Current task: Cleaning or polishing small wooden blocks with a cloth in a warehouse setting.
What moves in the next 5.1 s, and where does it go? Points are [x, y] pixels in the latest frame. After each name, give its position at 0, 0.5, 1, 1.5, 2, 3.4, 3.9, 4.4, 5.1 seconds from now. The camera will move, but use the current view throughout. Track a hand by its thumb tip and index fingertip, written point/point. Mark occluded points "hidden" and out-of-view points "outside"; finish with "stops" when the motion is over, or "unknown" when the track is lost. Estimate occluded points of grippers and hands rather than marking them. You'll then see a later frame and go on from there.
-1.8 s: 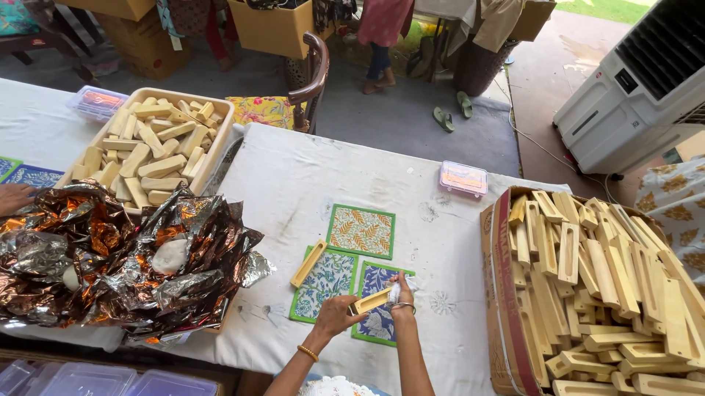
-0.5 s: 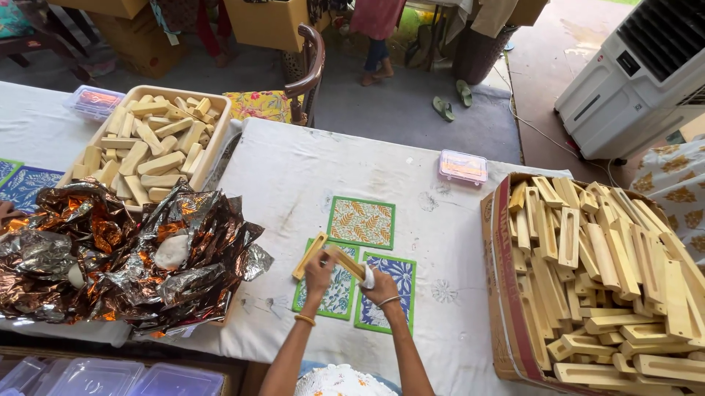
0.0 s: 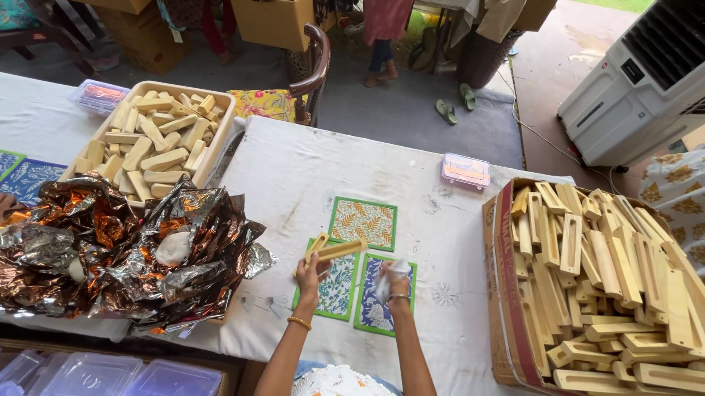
slotted wooden block: [340, 250] [365, 261] [369, 280] [368, 286] [368, 282] [364, 279] [368, 279] [370, 278] [376, 279]
small white cloth: [390, 277] [364, 266] [393, 268] [394, 266] [390, 267] [366, 280] [356, 282] stops
left hand: [320, 252]/[322, 252] [353, 271]/[361, 277] [362, 286]/[357, 292] [358, 290]/[358, 306] [355, 284]/[346, 291] [353, 289]/[353, 276] [352, 285]/[352, 274] [352, 285]/[353, 275] [353, 291]/[352, 276]
right hand: [384, 271]/[384, 269] [397, 261]/[356, 258] [391, 265]/[385, 266] [394, 261]/[383, 262] [390, 264]/[385, 263] [369, 281]/[365, 278] [357, 281]/[357, 276] [365, 277]/[364, 274] [366, 279]/[367, 277]

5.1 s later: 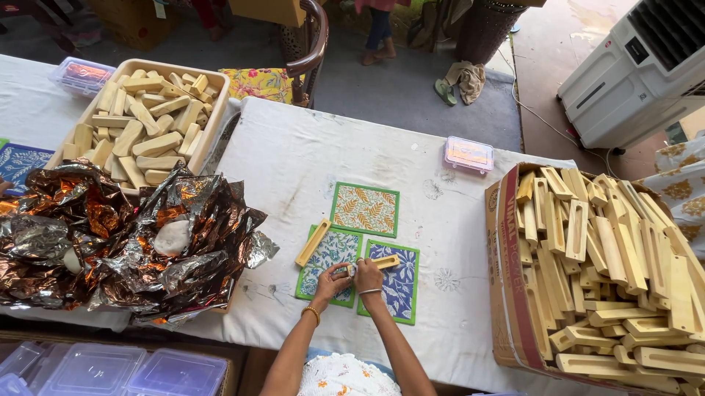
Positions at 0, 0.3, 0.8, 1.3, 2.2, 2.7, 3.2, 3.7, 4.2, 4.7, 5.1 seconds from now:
small white cloth: [351, 270] [376, 259] [378, 264] [382, 263] [352, 270] [352, 269] [355, 266] [369, 260] [376, 264] [375, 261] [350, 267]
right hand: [362, 265]/[363, 263] [377, 255]/[384, 250] [385, 261]/[384, 257] [382, 264]/[381, 256] [360, 266]/[355, 262] [365, 262]/[361, 257] [368, 264]/[364, 260] [377, 263]/[371, 253] [383, 262]/[378, 259] [378, 259]/[375, 257] [358, 264]/[353, 258]

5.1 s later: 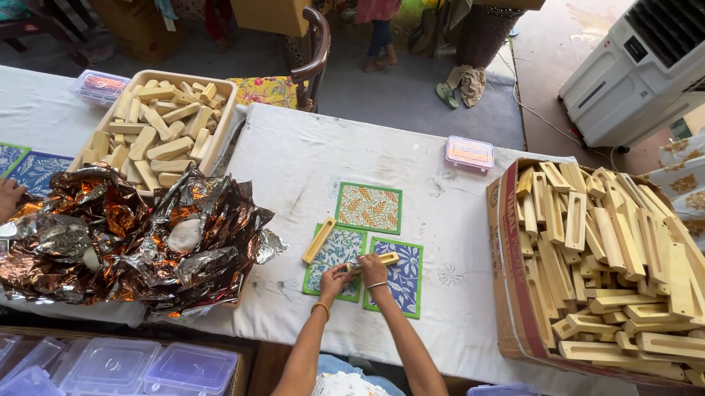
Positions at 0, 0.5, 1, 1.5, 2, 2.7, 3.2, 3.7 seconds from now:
slotted wooden block: [372, 262] [372, 263] [373, 263] [372, 265] [374, 265] [373, 265] [377, 283] [394, 256]
small white cloth: [356, 266] [357, 266] [382, 259] [383, 253] [369, 266] [435, 257] [441, 267] [441, 267]
slotted wooden block: [319, 240] [319, 240] [319, 240] [319, 240] [319, 240] [319, 240] [323, 239] [360, 256]
left hand: [352, 273]/[349, 263] [351, 272]/[348, 263] [355, 271]/[351, 263] [353, 272]/[351, 263] [353, 275]/[351, 264] [353, 277]/[350, 264] [321, 257]/[308, 241] [337, 265]/[340, 245]
right hand: [364, 264]/[359, 258] [368, 263]/[364, 261] [390, 260]/[384, 257] [382, 256]/[384, 248] [376, 278]/[364, 256] [418, 267]/[443, 253] [384, 287]/[382, 273] [402, 267]/[407, 253]

